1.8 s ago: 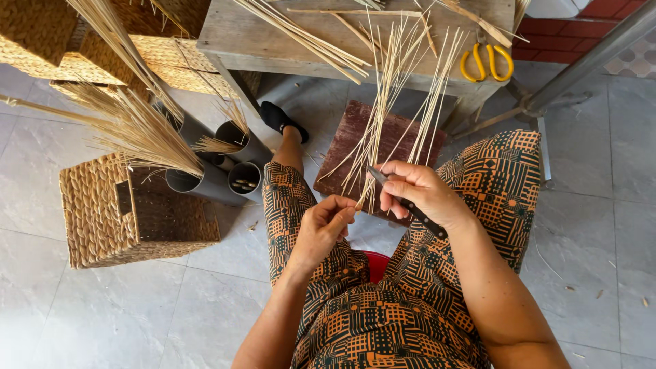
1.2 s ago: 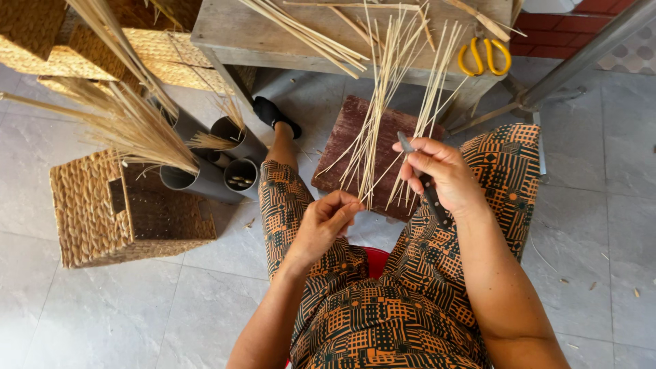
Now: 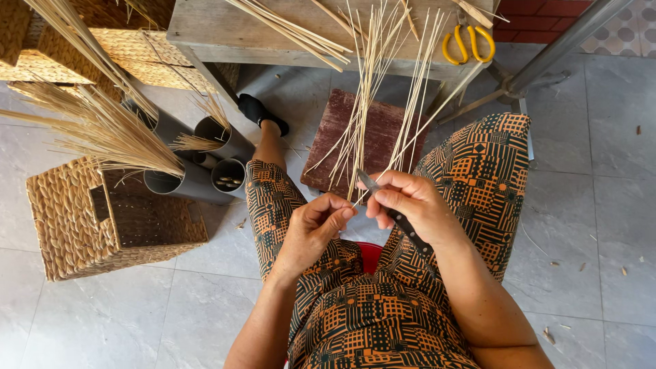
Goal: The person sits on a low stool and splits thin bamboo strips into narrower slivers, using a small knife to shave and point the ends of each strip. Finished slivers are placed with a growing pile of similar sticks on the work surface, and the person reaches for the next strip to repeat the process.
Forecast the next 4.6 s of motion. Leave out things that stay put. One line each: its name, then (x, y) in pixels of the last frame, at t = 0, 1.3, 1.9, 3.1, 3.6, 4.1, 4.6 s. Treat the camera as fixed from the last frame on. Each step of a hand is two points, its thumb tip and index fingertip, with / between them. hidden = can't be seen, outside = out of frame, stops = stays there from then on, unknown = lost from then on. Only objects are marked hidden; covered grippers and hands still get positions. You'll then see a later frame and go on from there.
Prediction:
small black-handled knife: (394, 212) (430, 192) (473, 177) (458, 175) (390, 212) (441, 182) (419, 203)
thin bamboo sliver: (395, 162) (398, 172) (394, 181) (391, 174) (394, 159) (389, 175) (384, 159)
left hand: (349, 212)/(352, 212) (329, 218)/(330, 221) (320, 221)/(321, 226) (324, 214)/(326, 217) (334, 212)/(339, 215) (324, 215)/(328, 220) (324, 209)/(328, 211)
right hand: (379, 192)/(369, 193) (423, 170)/(408, 157) (476, 156)/(464, 140) (459, 151)/(447, 136) (376, 193)/(362, 174) (439, 158)/(426, 146) (410, 180)/(396, 158)

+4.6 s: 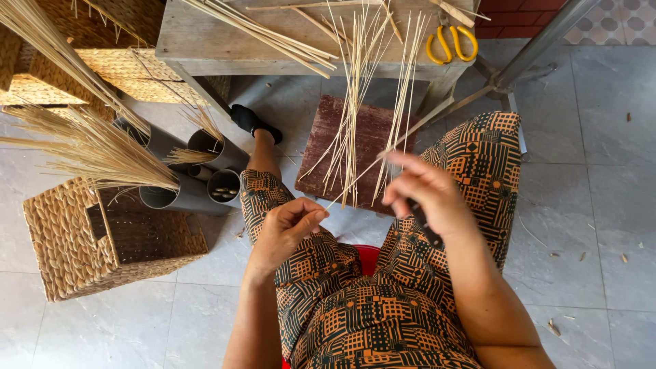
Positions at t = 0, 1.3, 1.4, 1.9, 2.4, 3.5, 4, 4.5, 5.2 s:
small black-handled knife: (413, 203) (414, 196) (378, 232) (379, 211) (395, 203) (438, 180) (457, 168) (406, 192) (460, 167)
thin bamboo sliver: (376, 161) (252, 163) (224, 169) (323, 192) (369, 174) (353, 190) (345, 174) (359, 182) (344, 186)
left hand: (320, 214)/(324, 216) (269, 188)/(270, 184) (274, 188)/(273, 185) (333, 198)/(341, 191) (337, 202)/(338, 193) (319, 212)/(323, 210) (304, 206)/(308, 206) (316, 212)/(321, 214) (301, 213)/(307, 215)
right hand: (402, 180)/(388, 159) (406, 171)/(390, 162) (366, 220)/(346, 217) (367, 188)/(352, 172) (383, 178)/(369, 163) (436, 151)/(424, 141) (467, 137)/(461, 115) (394, 168)/(381, 155) (469, 138)/(459, 122)

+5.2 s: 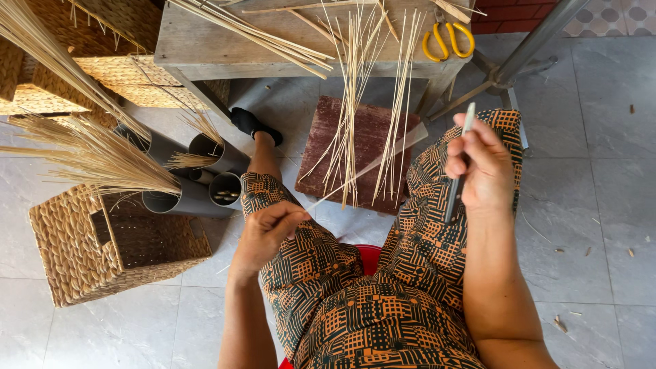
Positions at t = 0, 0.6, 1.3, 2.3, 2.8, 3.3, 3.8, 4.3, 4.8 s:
small black-handled knife: (459, 164) (412, 192) (413, 199) (418, 196) (379, 217) (426, 186) (408, 212) (389, 211) (452, 168)
thin bamboo sliver: (343, 187) (349, 190) (344, 180) (346, 172) (361, 179) (359, 189) (354, 174) (363, 181) (349, 187)
left hand: (302, 214)/(308, 216) (310, 218)/(315, 220) (311, 212)/(319, 216) (316, 206)/(324, 207) (341, 207)/(346, 205) (330, 212)/(336, 212) (328, 206)/(334, 203) (335, 209)/(339, 206) (323, 209)/(329, 209)
right hand: (467, 135)/(457, 119) (401, 165)/(386, 152) (398, 175)/(384, 153) (407, 168)/(393, 147) (361, 201)/(348, 194) (420, 158)/(407, 146) (391, 185)/(375, 163) (371, 190)/(356, 178) (455, 137)/(445, 119)

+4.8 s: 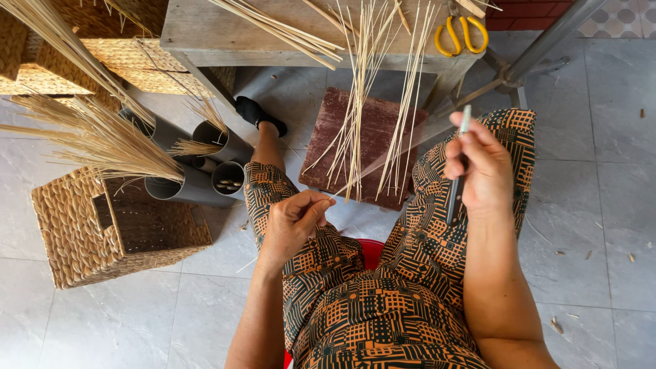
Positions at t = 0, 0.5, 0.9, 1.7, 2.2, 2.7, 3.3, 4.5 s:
small black-handled knife: (458, 166) (394, 205) (426, 183) (395, 200) (429, 182) (475, 163) (473, 153) (464, 165)
thin bamboo sliver: (354, 181) (365, 177) (356, 189) (366, 180) (362, 188) (322, 167) (392, 114) (418, 108)
left hand: (326, 202)/(332, 202) (334, 204)/(340, 206) (327, 208)/(334, 212) (335, 208)/(344, 214) (327, 210)/(335, 217) (310, 191)/(320, 192) (398, 110)/(394, 107) (359, 108)/(350, 112)
right hand: (463, 134)/(454, 116) (377, 183)/(362, 170) (419, 156)/(406, 145) (380, 180)/(365, 172) (417, 154)/(403, 144) (486, 130)/(477, 109) (485, 124)/(472, 109) (477, 142)/(458, 131)

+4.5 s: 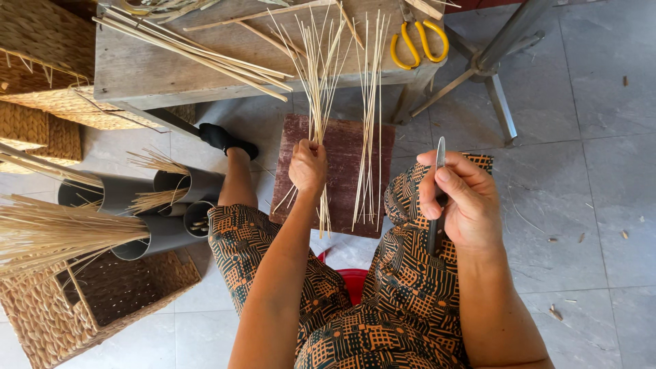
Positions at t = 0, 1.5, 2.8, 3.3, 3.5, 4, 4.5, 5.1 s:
small black-handled knife: (437, 196) (370, 208) (395, 226) (387, 211) (402, 204) (399, 208) (406, 205) (444, 204)
wider bamboo strip: hidden (348, 181) (312, 191) (335, 208) (332, 213) (326, 213) (328, 216) (320, 210)
left hand: (324, 131)/(316, 135) (323, 224)/(322, 219) (285, 240)/(288, 232) (297, 245)/(298, 237) stops
right hand: (446, 171)/(426, 159) (348, 196)/(333, 176) (376, 201)/(360, 170) (373, 192)/(359, 174) (391, 183)/(378, 158) (388, 187)/(393, 143) (393, 179)/(394, 147) (449, 175)/(440, 146)

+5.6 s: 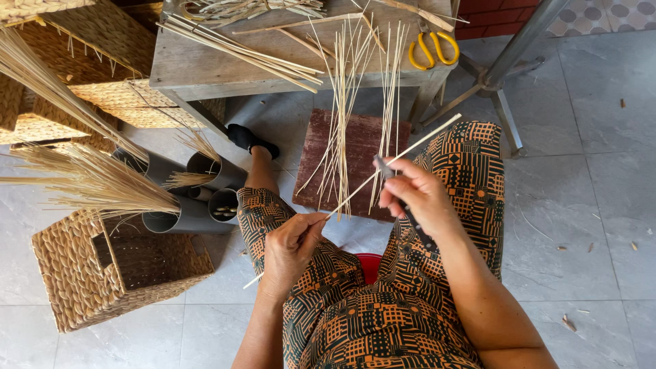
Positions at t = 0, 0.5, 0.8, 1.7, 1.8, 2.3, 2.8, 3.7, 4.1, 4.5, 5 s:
small black-handled knife: (404, 203) (456, 177) (462, 175) (412, 201) (431, 188) (447, 196) (403, 209) (377, 226) (417, 207) (457, 180) (370, 244)
wider bamboo strip: (352, 197) (350, 202) (351, 208) (357, 199) (356, 200) (343, 192) (370, 197) (368, 198) (358, 206) (315, 193) (169, 245)
left hand: (323, 223)/(323, 215) (315, 225)/(316, 219) (321, 229)/(323, 221) (329, 224)/(328, 221) (327, 225)/(327, 222) (320, 219)/(322, 210) (340, 223)/(341, 218) (338, 223)/(339, 218) (332, 226)/(333, 222) (291, 218)/(294, 215) (206, 228)/(204, 225)
right hand: (389, 183)/(380, 162) (453, 151)/(449, 130) (465, 147)/(461, 128) (401, 175)/(388, 160) (423, 163)/(414, 146) (438, 173)/(433, 140) (385, 189)/(371, 184) (359, 218)/(344, 201) (401, 179)/(388, 177) (456, 152)/(443, 144) (355, 234)/(335, 226)

